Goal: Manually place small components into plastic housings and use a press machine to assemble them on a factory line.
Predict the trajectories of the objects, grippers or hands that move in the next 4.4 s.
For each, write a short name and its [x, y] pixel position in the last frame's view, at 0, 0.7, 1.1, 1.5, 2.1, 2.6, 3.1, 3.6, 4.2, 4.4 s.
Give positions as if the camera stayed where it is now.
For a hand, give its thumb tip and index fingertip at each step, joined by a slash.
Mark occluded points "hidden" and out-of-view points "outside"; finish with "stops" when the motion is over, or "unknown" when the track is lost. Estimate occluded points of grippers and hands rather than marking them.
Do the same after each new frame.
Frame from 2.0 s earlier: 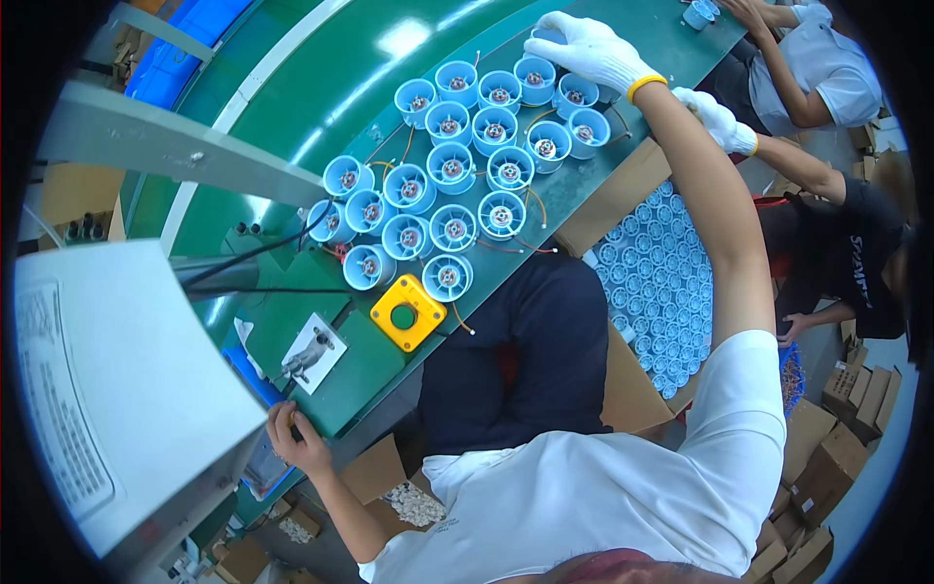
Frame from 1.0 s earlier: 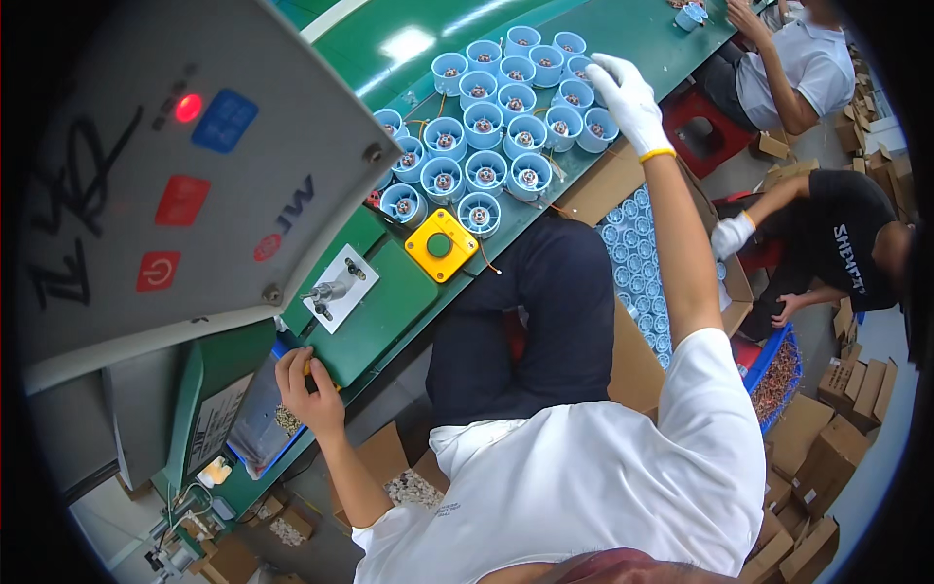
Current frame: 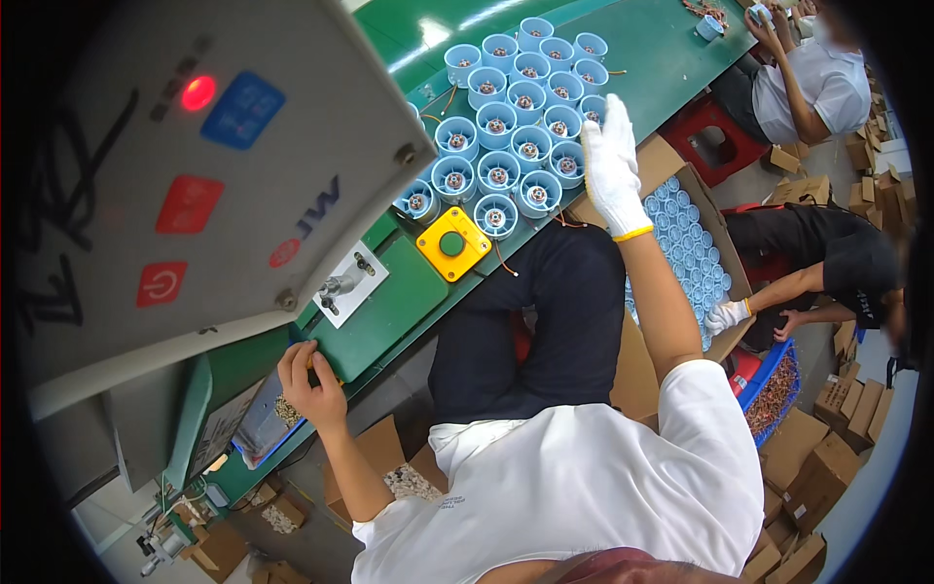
light blue plastic housing with wire: hidden hidden [320, 284] [322, 296] [284, 302] [299, 291] stops
left hand: [312, 355]/[310, 347] [322, 350]/[320, 346] [323, 339]/[319, 334] [325, 343]/[321, 338] [311, 350]/[310, 344] stops
right hand: [584, 123]/[614, 97] [474, 28]/[485, 4] [319, 312]/[310, 252] [317, 312]/[302, 271] [299, 317]/[300, 274] [308, 317]/[303, 286] [309, 320]/[306, 287] [317, 317]/[313, 289] stops

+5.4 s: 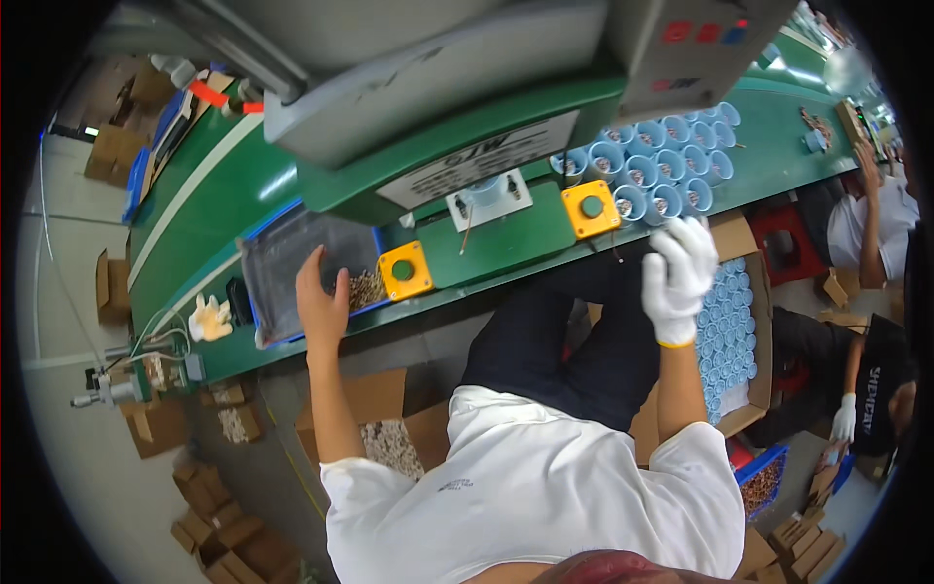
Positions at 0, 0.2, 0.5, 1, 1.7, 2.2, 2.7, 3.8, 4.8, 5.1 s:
light blue plastic housing with wire: [485, 190] [485, 190] [485, 190] [485, 190] [485, 190] hidden hidden [483, 190] [675, 56] [675, 56]
left hand: [345, 274]/[337, 259] [341, 283]/[333, 267] [363, 277]/[357, 271] [348, 283]/[343, 281] [345, 286]/[341, 283] [348, 289]/[344, 287] [346, 288]/[343, 284] [337, 275]/[338, 283] [377, 277]/[376, 268] [382, 268]/[378, 266]
right hand: [651, 248]/[656, 235] [658, 247]/[657, 235] [661, 243]/[660, 237] [649, 249]/[654, 247] [481, 218]/[493, 162] [450, 200]/[483, 179] [574, 54]/[587, 60] [465, 210]/[481, 149] [575, 224]/[587, 215] [574, 226]/[584, 214]

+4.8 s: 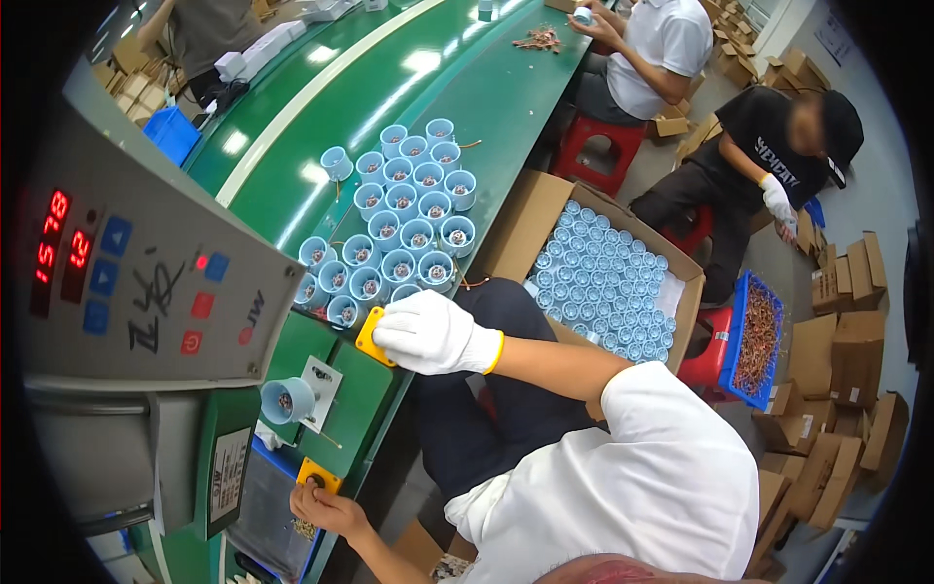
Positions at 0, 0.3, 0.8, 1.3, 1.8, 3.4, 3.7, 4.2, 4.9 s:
light blue plastic housing with wire: [287, 400] [287, 400] [287, 400] [287, 400] [287, 400] [287, 400] [287, 400] [287, 400] [360, 226]
left hand: [312, 488]/[307, 481] [308, 481]/[307, 479] [291, 455]/[298, 459] [297, 451]/[299, 456] [277, 407]/[268, 404] [298, 486]/[290, 482] stops
right hand: [391, 351]/[389, 340] [390, 353]/[385, 343] [458, 283]/[448, 271] [465, 270]/[460, 256] [471, 262]/[464, 246] [313, 355]/[316, 341] [310, 349]/[296, 338] [315, 338]/[308, 323] [322, 248]/[330, 228]

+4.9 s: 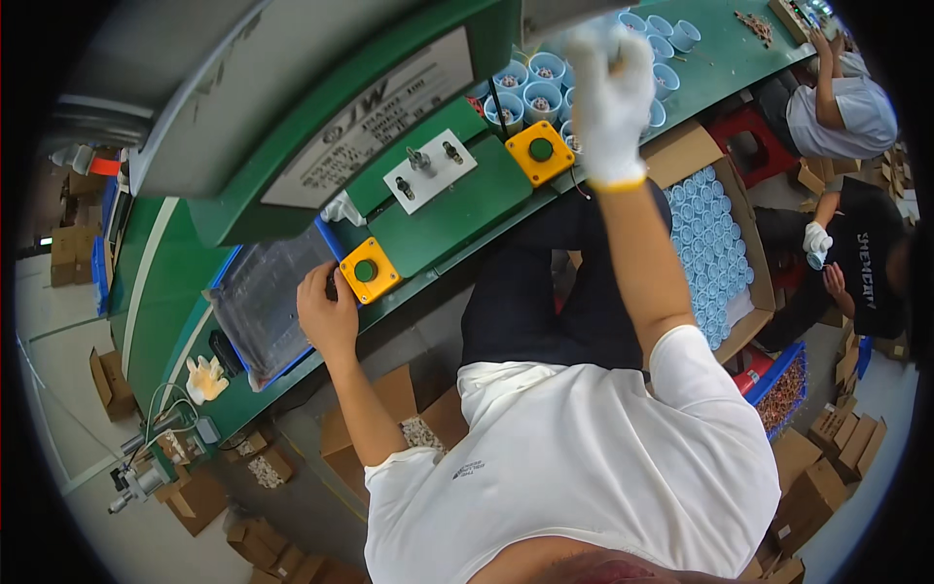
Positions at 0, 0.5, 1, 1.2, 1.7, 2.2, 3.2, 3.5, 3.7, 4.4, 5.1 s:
light blue plastic housing with wire: hidden [716, 82] [691, 56] [682, 78] [419, 154] stops
left hand: [334, 272]/[329, 265] [332, 279]/[329, 273] [329, 276]/[325, 269] [335, 293]/[331, 285] [330, 292]/[328, 285] [369, 274]/[367, 266] [341, 236]/[344, 245] [347, 239]/[348, 248] [350, 241]/[348, 252] [407, 145]/[390, 142] [379, 267]/[366, 263]
right hand: [545, 34]/[557, 25] outside [696, 65]/[703, 52] [674, 90]/[685, 62] [412, 174]/[411, 113] [532, 151]/[535, 122] [664, 161]/[665, 147] [662, 161]/[661, 146] [658, 156]/[656, 145] [661, 158]/[656, 146] [544, 188]/[534, 163]

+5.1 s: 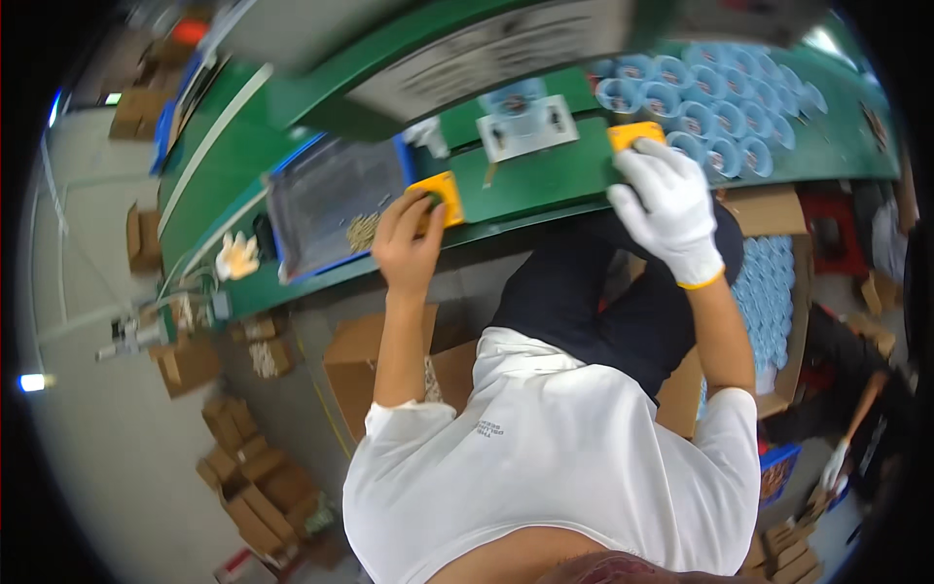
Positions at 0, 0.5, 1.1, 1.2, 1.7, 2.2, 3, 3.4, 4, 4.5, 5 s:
light blue plastic housing with wire: [514, 104] [514, 104] [514, 104] [514, 104] [514, 104] [514, 104] [514, 104] [514, 104] [508, 101] [492, 91] outside
left hand: [439, 210]/[427, 203] [442, 211]/[433, 210] [342, 225]/[341, 219] [342, 225]/[340, 219] [358, 228]/[357, 221] [342, 207]/[340, 204] [363, 190]/[378, 173] [373, 190]/[377, 175] [372, 210]/[375, 191] [374, 201]/[375, 190] [385, 195]/[386, 189]
right hand: [625, 188]/[622, 161] [637, 161]/[635, 138] [656, 176]/[651, 146] [656, 176]/[652, 146] [661, 176]/[655, 145] [663, 175]/[657, 146] [642, 187]/[649, 167] [639, 186]/[648, 166] [538, 133]/[547, 59] [503, 118]/[509, 74] outside

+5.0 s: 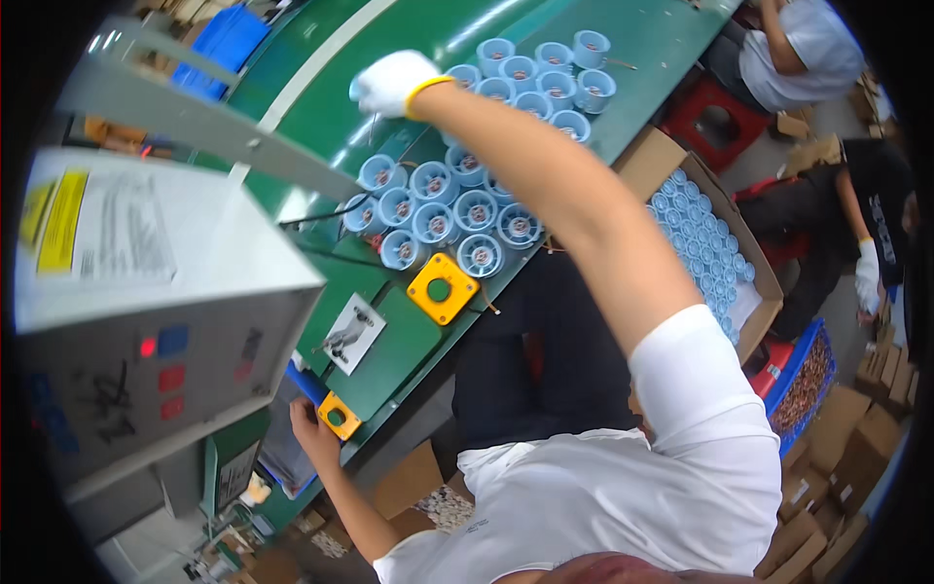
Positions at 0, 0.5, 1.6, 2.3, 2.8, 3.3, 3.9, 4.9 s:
light blue plastic housing with wire: [365, 93] [401, 94] hidden hidden hidden hidden hidden hidden
light blue plastic housing with wire: [594, 91] [605, 89] [326, 365] [322, 356] stops
left hand: [318, 403]/[315, 399] [314, 400]/[313, 399] [318, 402]/[315, 404] [343, 419]/[338, 420] [313, 337]/[302, 328] [318, 323]/[310, 317] [346, 412]/[334, 408] [329, 411]/[324, 407]
right hand: [372, 101]/[378, 90] [602, 97]/[608, 83] [328, 376]/[307, 343] [426, 298]/[416, 285] [444, 299]/[432, 285] [447, 296]/[431, 279] [447, 299]/[429, 288] [444, 305]/[428, 296]

